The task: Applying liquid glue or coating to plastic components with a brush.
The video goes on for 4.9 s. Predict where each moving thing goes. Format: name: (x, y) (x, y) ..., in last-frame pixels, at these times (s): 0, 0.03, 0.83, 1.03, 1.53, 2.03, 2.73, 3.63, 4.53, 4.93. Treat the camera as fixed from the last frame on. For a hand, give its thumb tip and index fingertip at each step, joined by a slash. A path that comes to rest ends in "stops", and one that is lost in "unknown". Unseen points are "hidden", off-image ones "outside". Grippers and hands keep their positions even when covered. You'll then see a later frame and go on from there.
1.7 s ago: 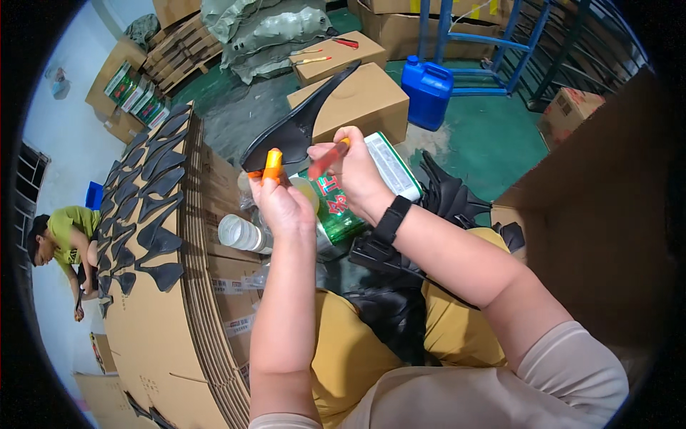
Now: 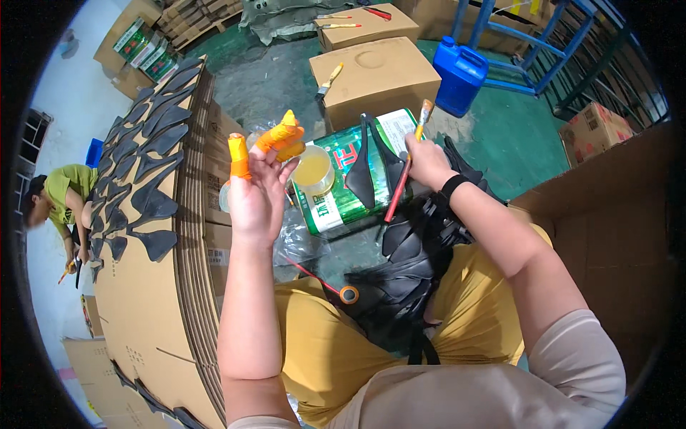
red and yellow handled brush: (408, 161) (409, 160) (435, 142) (434, 143) (429, 141) (426, 141) (451, 108) (444, 118) (376, 112) (331, 140)
left hand: (241, 146)/(274, 135) (243, 147)/(275, 135) (344, 152)/(357, 132) (351, 154)/(361, 132) (358, 155)/(362, 127) (380, 160)/(371, 124) (385, 157)/(379, 119) (375, 155)/(368, 115) (370, 285)/(376, 263) (343, 287)/(349, 265)
right hand: (411, 161)/(412, 145) (411, 158)/(413, 143) (396, 125)/(424, 104) (395, 125)/(425, 103) (392, 124)/(424, 99) (391, 125)/(421, 101) (401, 122)/(416, 114) (391, 130)/(406, 123) (343, 134)/(342, 135) (317, 160)/(318, 156)

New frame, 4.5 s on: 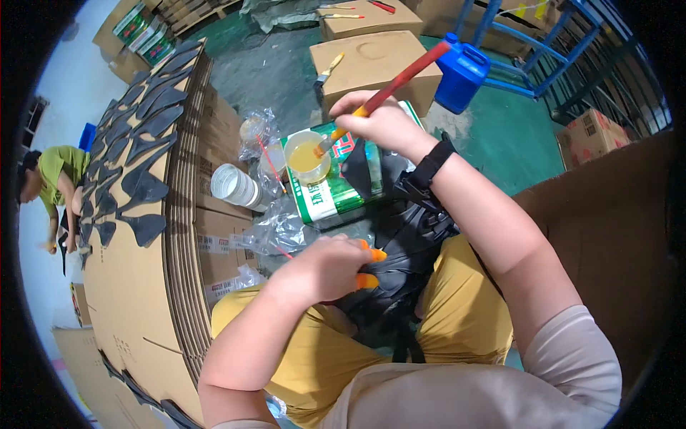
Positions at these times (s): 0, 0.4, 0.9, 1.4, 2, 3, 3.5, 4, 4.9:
red and yellow handled brush: (377, 100) (329, 127) (362, 100) (371, 108) (373, 125) (457, 122) (445, 187) (441, 186) (450, 179)
left hand: (364, 277)/(370, 254) (336, 279)/(343, 256) (342, 266)/(347, 245) (352, 265)/(357, 242) (353, 266)/(362, 240) (350, 265)/(363, 241) (352, 256)/(364, 234) (347, 238)/(353, 217) (345, 191)/(345, 186)
right hand: (342, 121)/(341, 122) (314, 147)/(315, 143) (330, 104)/(330, 119) (340, 115)/(336, 120) (351, 124)/(347, 129) (433, 114)/(419, 118) (419, 183)/(420, 185) (415, 183)/(417, 186) (424, 180)/(425, 186)

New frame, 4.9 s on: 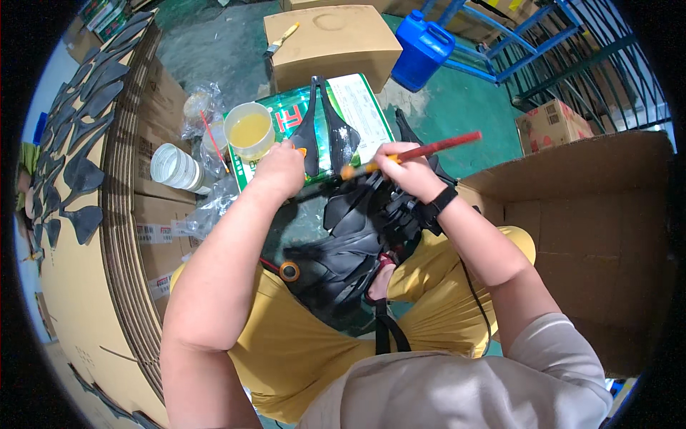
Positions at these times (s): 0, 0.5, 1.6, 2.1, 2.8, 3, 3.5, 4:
red and yellow handled brush: (407, 156) (420, 138) (408, 112) (362, 179) (357, 133) (348, 164) (340, 139) (362, 163)
left hand: (292, 167)/(292, 162) (291, 168)/(292, 161) (284, 201)/(286, 200) (297, 250)/(296, 246) (297, 250)/(298, 247) (296, 250)/(296, 248) (294, 253)/(296, 246) (294, 257)/(303, 241)
right hand: (379, 156)/(380, 162) (392, 138)/(392, 142) (373, 110)/(367, 117) (343, 181)/(333, 175) (334, 142)/(327, 133) (327, 167)/(320, 161) (315, 149)/(311, 141) (337, 178)/(332, 172)

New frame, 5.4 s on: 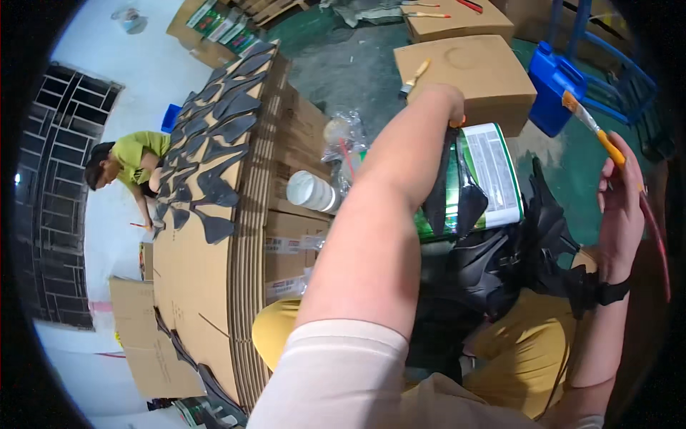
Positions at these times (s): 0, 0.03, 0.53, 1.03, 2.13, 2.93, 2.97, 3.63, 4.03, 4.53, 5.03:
red and yellow handled brush: (630, 177) (628, 174) (635, 170) (631, 167) (589, 149) (589, 152) (590, 153) (593, 157) (592, 156) (584, 157) (573, 157)
pair of black tapered plastic pieces: (453, 188) (451, 189) (447, 202) (404, 248) (196, 264) (203, 257) (204, 257) (201, 257) (201, 256) (199, 261) (201, 262)
left hand: (447, 125)/(446, 116) (448, 124)/(447, 116) (460, 145)/(460, 129) (322, 183)/(310, 147) (226, 267)/(225, 265) (242, 255)/(239, 252) (244, 254)/(240, 251) (246, 252)/(241, 247) (246, 255)/(242, 248) (246, 258)/(241, 250) (250, 255)/(247, 248)
right hand: (625, 161)/(609, 135) (624, 160)/(608, 133) (625, 145)/(610, 116) (625, 134)/(611, 109) (577, 122)/(561, 105) (575, 124)/(557, 106) (576, 124)/(558, 105) (579, 128)/(562, 109) (577, 129)/(559, 109) (564, 129)/(543, 112) (554, 132)/(533, 115)

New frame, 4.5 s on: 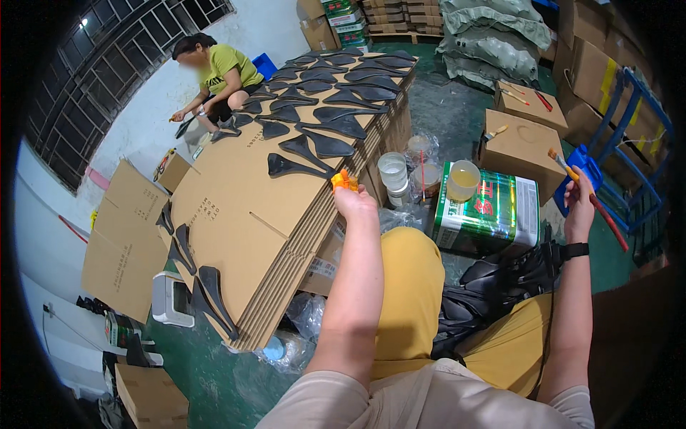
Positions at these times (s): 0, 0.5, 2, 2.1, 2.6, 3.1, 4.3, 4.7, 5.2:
red and yellow handled brush: (590, 194) (584, 192) (620, 240) (622, 241) (622, 237) (593, 218) (526, 187) stops
pair of black tapered plastic pieces: hidden hidden (486, 275) (485, 274) (540, 268) (547, 195) (496, 170) stops
left hand: (336, 183)/(337, 175) (343, 183)/(344, 175) (514, 290)/(511, 287) (513, 290)/(510, 287) (515, 272)/(508, 269) (468, 233)/(486, 229) (475, 171)/(474, 151) (482, 185)/(488, 168) (482, 195)/(489, 179)
right hand: (583, 176)/(575, 167) (578, 175)/(569, 166) (619, 203)/(614, 199) (621, 204)/(616, 200) (621, 206)/(616, 198) (578, 179)/(570, 176) (510, 159)/(510, 147) (504, 159)/(505, 148) (505, 158)/(500, 154)

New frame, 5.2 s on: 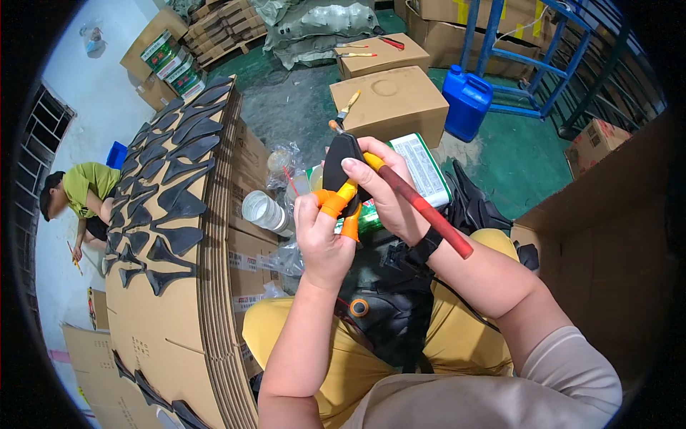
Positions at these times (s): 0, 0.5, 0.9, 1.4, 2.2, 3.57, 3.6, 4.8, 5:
red and yellow handled brush: (393, 180) (395, 176) (399, 171) (376, 171) (380, 126) (382, 89) (383, 89) (385, 83) (382, 88)
pair of black tapered plastic pieces: (343, 174) (343, 177) (347, 200) (333, 199) (288, 190) (285, 184) (286, 184) (289, 182) (291, 182)
left hand: (348, 211)/(343, 192) (359, 218)/(353, 198) (331, 208)/(299, 181) (328, 197)/(320, 180) (289, 189)/(280, 175) (286, 193)/(279, 175) (287, 192)/(280, 175) (281, 181)/(272, 157) (283, 176)/(275, 156)
right hand: (348, 160)/(341, 156) (350, 164)/(339, 157) (356, 162)/(340, 158) (334, 164)/(318, 157) (340, 121)/(326, 118) (352, 104)/(350, 115) (352, 103)/(349, 114) (347, 82)/(338, 99) (339, 92)/(332, 108)

